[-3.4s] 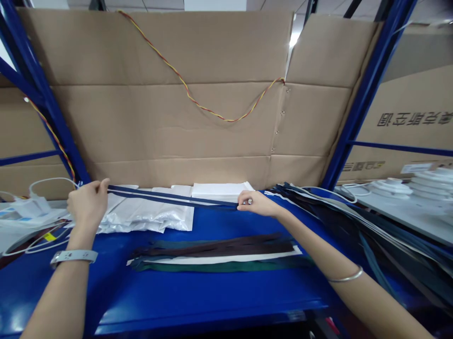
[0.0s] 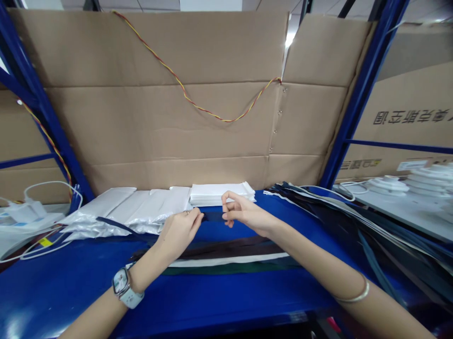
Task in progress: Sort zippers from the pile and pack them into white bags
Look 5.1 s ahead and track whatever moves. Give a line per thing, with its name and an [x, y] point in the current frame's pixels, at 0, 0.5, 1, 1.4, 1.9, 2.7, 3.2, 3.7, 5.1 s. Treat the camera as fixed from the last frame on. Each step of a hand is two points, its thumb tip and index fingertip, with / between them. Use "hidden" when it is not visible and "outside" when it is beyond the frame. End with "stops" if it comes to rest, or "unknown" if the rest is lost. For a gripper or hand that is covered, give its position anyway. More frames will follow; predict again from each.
navy blue zipper: [161, 235] [207, 232] [217, 253] hidden hidden hidden hidden hidden hidden
bundle of green, white and brown zippers: [216, 257] [216, 257] [216, 257] [207, 256] [215, 252] [223, 229] [239, 184] [238, 208] [287, 202]
left hand: [199, 215]/[196, 222] [121, 238]/[117, 246] [128, 244]/[124, 249] [148, 266]/[172, 242] [161, 245]/[169, 242] [195, 233]/[197, 235] [203, 215]/[204, 220] [238, 225]/[238, 229] [240, 188]/[239, 185]
right hand: [225, 218]/[226, 205] [293, 224]/[294, 213] [301, 232]/[305, 226] [260, 261]/[242, 241] [260, 291]/[264, 293] [231, 230]/[243, 235] [244, 183]/[241, 197] [234, 179]/[236, 190] [275, 191]/[274, 188]

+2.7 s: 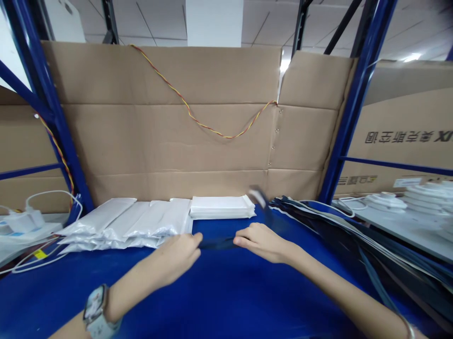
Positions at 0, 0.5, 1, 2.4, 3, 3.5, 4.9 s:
bundle of green, white and brown zippers: [225, 243] [241, 198] [239, 221] [288, 217] [283, 214] [279, 258] [234, 260]
white bubble mailer bag: [222, 203] [222, 203] [222, 203] [222, 203] [236, 194] [214, 239] [187, 269]
left hand: [197, 246]/[198, 248] [206, 228]/[206, 233] [240, 239]/[240, 243] [242, 200]/[240, 198] [246, 193]/[247, 194] [238, 238]/[238, 243] [208, 277]/[212, 253]
right hand: [233, 244]/[244, 250] [245, 197]/[243, 211] [236, 192]/[238, 203] [275, 204]/[274, 201] [270, 202]/[267, 199] [254, 251]/[249, 239] [233, 264]/[230, 275]

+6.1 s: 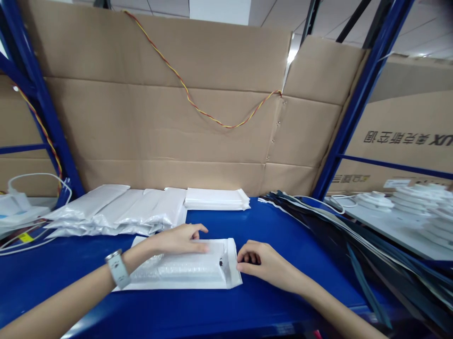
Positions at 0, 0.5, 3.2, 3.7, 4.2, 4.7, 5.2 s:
white bubble mailer bag: [180, 265] [192, 249] hidden [107, 209] [109, 203] stops
left hand: [209, 254]/[211, 239] [218, 210]/[222, 206] unknown
right hand: [240, 267]/[241, 266] [233, 217]/[227, 215] [206, 227]/[203, 219] [201, 230]/[198, 224] [234, 200]/[231, 200] [282, 204]/[279, 203] [281, 204]/[279, 206]

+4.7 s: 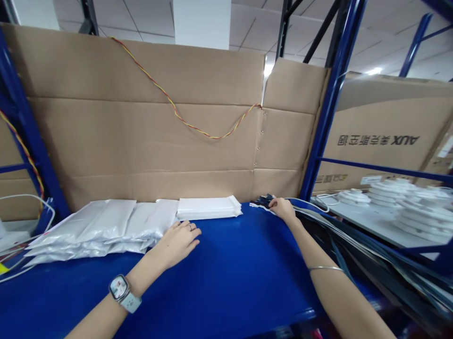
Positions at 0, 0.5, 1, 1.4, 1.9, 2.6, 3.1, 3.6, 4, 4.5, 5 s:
bundle of white, brown, grey and teal zippers: hidden hidden [273, 206] [276, 212] [277, 229] [275, 228] [273, 228] [278, 228] stops
left hand: [199, 241]/[202, 237] [206, 247]/[207, 245] [223, 233]/[225, 234] [262, 212]/[262, 215] [252, 204]/[255, 209] [253, 209]/[255, 210] [254, 209]/[255, 210] [259, 209]/[256, 206] [258, 209]/[255, 207] [255, 207]/[255, 206] [248, 206]/[252, 210]

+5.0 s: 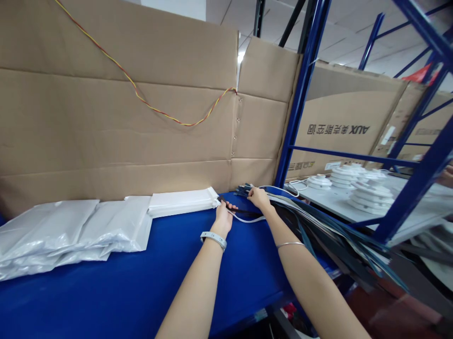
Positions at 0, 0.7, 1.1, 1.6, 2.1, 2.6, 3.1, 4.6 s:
right hand: [249, 198]/[249, 196] [247, 191]/[245, 192] [237, 197]/[236, 199] [250, 197]/[250, 197] [257, 199]/[257, 197] [259, 196]/[259, 195] [257, 195]/[256, 195] [263, 184]/[264, 185]

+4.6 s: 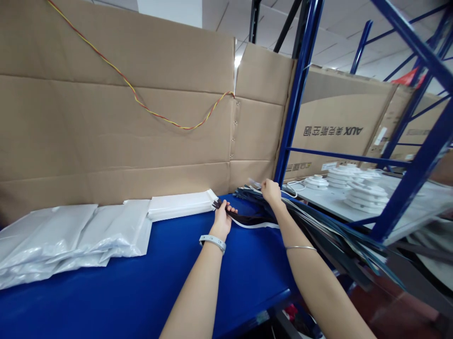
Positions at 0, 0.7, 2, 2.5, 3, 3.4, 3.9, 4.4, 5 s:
bundle of white, brown, grey and teal zippers: [255, 221] [255, 220] [254, 215] [254, 217] [210, 203] [158, 223] [167, 229] [201, 234] [215, 236]
left hand: [226, 199]/[227, 204] [227, 199]/[228, 204] [228, 195]/[229, 200] [216, 192]/[217, 195] [189, 152]/[179, 161] [140, 144]/[122, 150] [121, 147]/[115, 160] [156, 228]/[154, 211] [140, 269]/[145, 263]

